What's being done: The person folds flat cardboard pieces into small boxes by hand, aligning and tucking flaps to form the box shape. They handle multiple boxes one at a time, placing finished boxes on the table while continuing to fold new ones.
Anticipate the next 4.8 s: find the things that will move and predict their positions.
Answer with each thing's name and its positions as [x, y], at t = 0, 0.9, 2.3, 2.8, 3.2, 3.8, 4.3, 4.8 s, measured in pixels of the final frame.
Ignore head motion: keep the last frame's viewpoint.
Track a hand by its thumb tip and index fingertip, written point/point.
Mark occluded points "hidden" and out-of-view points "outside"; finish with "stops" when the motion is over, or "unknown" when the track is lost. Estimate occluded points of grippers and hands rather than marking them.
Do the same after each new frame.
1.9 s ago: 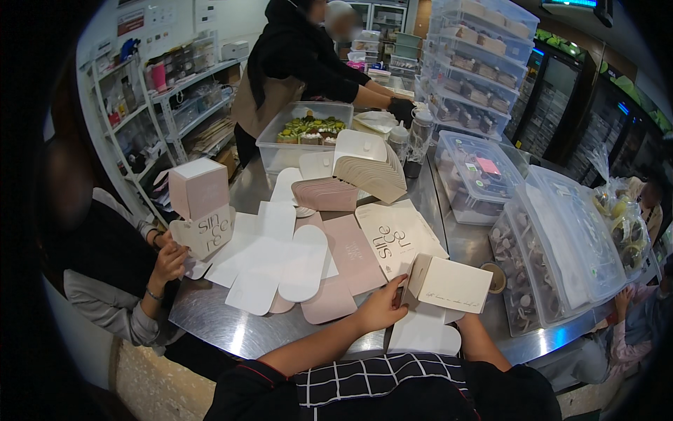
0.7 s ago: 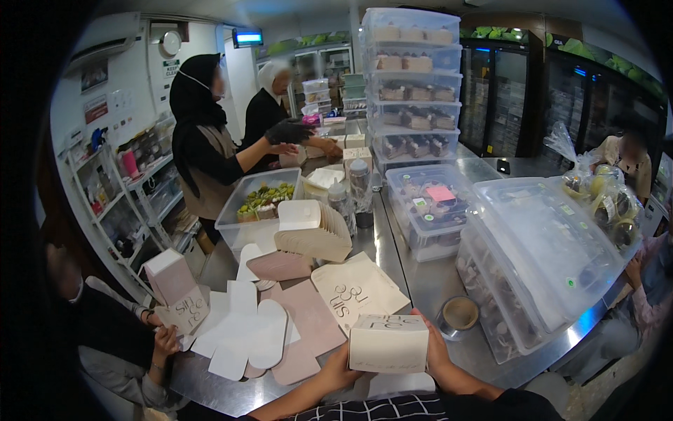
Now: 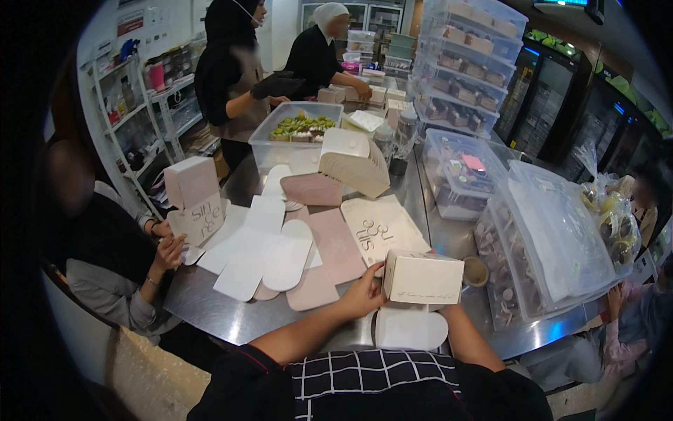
folded cream and pink cardboard box: [419, 293] [410, 292] [396, 277] [397, 279] [403, 274] [406, 273] [408, 273] [414, 272]
left hand: [388, 298]/[381, 267] [373, 291]/[386, 264] [372, 273]/[370, 258] [375, 271]/[371, 259] [385, 276]/[381, 266] [391, 284]/[388, 273] [388, 280]/[385, 268] [387, 280]/[384, 266]
right hand: [444, 266]/[428, 255] [437, 272]/[421, 268] [426, 279]/[423, 264] [426, 281]/[422, 273] [434, 282]/[426, 276] [434, 279]/[429, 276] [434, 276]/[431, 274] [443, 272]/[439, 271]

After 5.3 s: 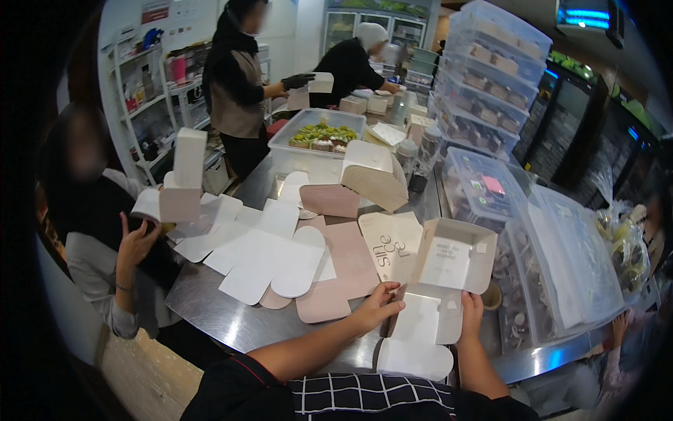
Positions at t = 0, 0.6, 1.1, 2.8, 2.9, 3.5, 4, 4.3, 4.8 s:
folded cream and pink cardboard box: [439, 290] [418, 295] [429, 299] [339, 151] [339, 151] [348, 178] [348, 178] [348, 178] hidden
left hand: [403, 303]/[398, 285] [390, 299]/[391, 286] [398, 302]/[398, 286] [426, 315]/[433, 287] [426, 316]/[433, 288] [416, 336]/[395, 333] [411, 346]/[386, 338] stops
right hand: [464, 291]/[456, 287] [450, 293]/[443, 289] [452, 296]/[451, 292] [340, 160]/[353, 116] [340, 163]/[352, 119] [368, 283]/[359, 257] [371, 297]/[364, 276] stops

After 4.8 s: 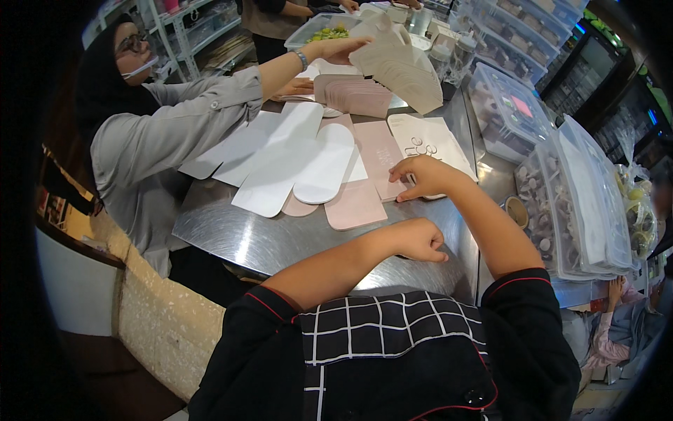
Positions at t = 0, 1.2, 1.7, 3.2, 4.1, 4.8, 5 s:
flat pink and cream cardboard box blank: [376, 162] [378, 155] [383, 156] [539, 161] [549, 179] [527, 183] [528, 178]
left hand: [444, 261]/[420, 250] [446, 259]/[424, 252] [442, 226]/[438, 199] [425, 168]/[429, 151] [458, 226]/[457, 205] [449, 223]/[445, 207] [450, 222]/[450, 203]
right hand: [402, 203]/[394, 181] [402, 193]/[383, 187] [410, 179]/[382, 159] [581, 201]/[585, 184] [563, 240]/[577, 213] [549, 234]/[556, 217] [549, 241]/[549, 224]

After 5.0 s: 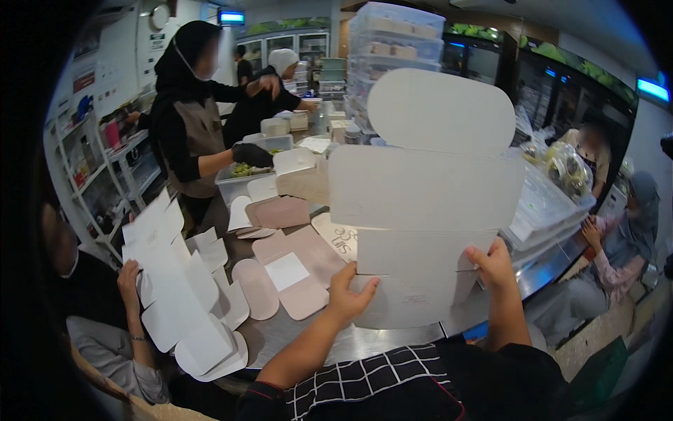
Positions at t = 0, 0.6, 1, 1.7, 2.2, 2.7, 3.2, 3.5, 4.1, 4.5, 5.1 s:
flat pink and cream cardboard box blank: [424, 216] [476, 200] [436, 230] [369, 297] [365, 309] [365, 311] [367, 313] [366, 316] [351, 316] [352, 322] [363, 315]
left hand: [376, 279]/[371, 266] [309, 284]/[347, 245] [330, 293]/[321, 267] [277, 312]/[271, 301] [292, 304]/[284, 301] [348, 310]/[306, 294] [345, 315]/[321, 288] [359, 329]/[348, 302] [374, 334]/[354, 292] [368, 330]/[351, 294] [354, 326]/[337, 299]
right hand: [466, 250]/[463, 238] [511, 227]/[500, 211] [473, 274]/[466, 249] [469, 276]/[455, 268] [428, 300]/[426, 263] [390, 317]/[396, 287] [424, 284]/[417, 260] [455, 265]/[432, 270] [340, 303]/[344, 267] [322, 332]/[325, 299] [382, 314]/[381, 279]

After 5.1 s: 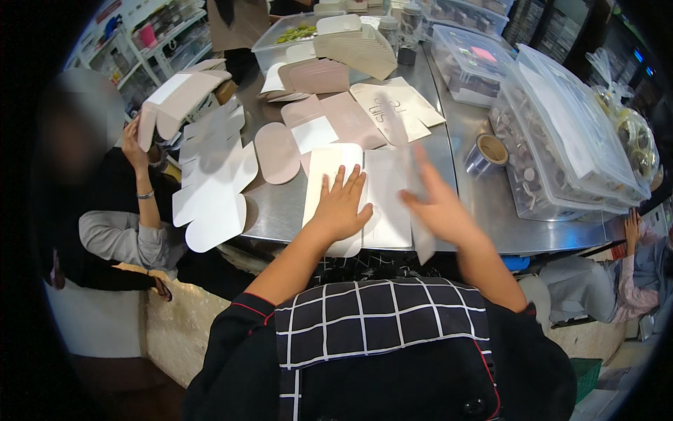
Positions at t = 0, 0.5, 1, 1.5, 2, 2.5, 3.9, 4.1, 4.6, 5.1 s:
flat pink and cream cardboard box blank: [381, 198] [389, 187] [328, 167] [400, 185] [313, 182] [328, 168] [383, 197] [385, 195] [385, 198] [393, 141]
left hand: [369, 210]/[359, 175] [360, 200]/[353, 171] [367, 204]/[366, 182] [373, 204]/[365, 171] [373, 208]/[368, 180] [368, 212]/[364, 190] [317, 255]/[325, 209] [317, 268]/[331, 217] [289, 204]/[262, 184] [254, 177]/[239, 158]
right hand: [400, 199]/[411, 160] [461, 171]/[441, 171] [317, 181]/[325, 190] [492, 182]/[461, 174] [339, 207]/[326, 174] [390, 196]/[388, 118] [447, 243]/[445, 201] [437, 244]/[447, 201] [482, 187]/[493, 179] [526, 164]/[528, 150]

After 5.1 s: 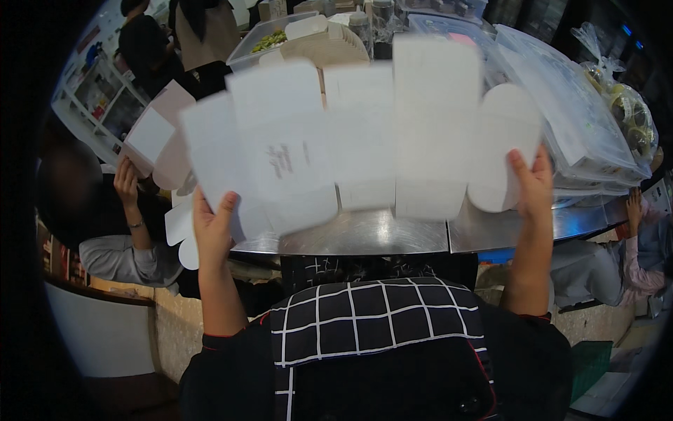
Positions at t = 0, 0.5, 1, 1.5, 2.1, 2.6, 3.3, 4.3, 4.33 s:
flat pink and cream cardboard box blank: [361, 145] [361, 151] [358, 156] [364, 202] [366, 202] [363, 205] stops
left hand: [231, 195]/[217, 177] [236, 202]/[221, 190] [243, 192]/[229, 183] [377, 264]/[393, 218] [392, 237]/[389, 211] [404, 223]/[414, 200] [414, 238]/[423, 208] [413, 238]/[415, 212] [412, 237]/[414, 213]
right hand: [511, 154]/[513, 138] [503, 195]/[509, 179] [491, 194]/[496, 177] [465, 203]/[477, 183] [428, 235]/[433, 229] [423, 206]/[435, 177] [400, 153]/[421, 145] [409, 226]/[409, 191] [407, 234]/[409, 195]

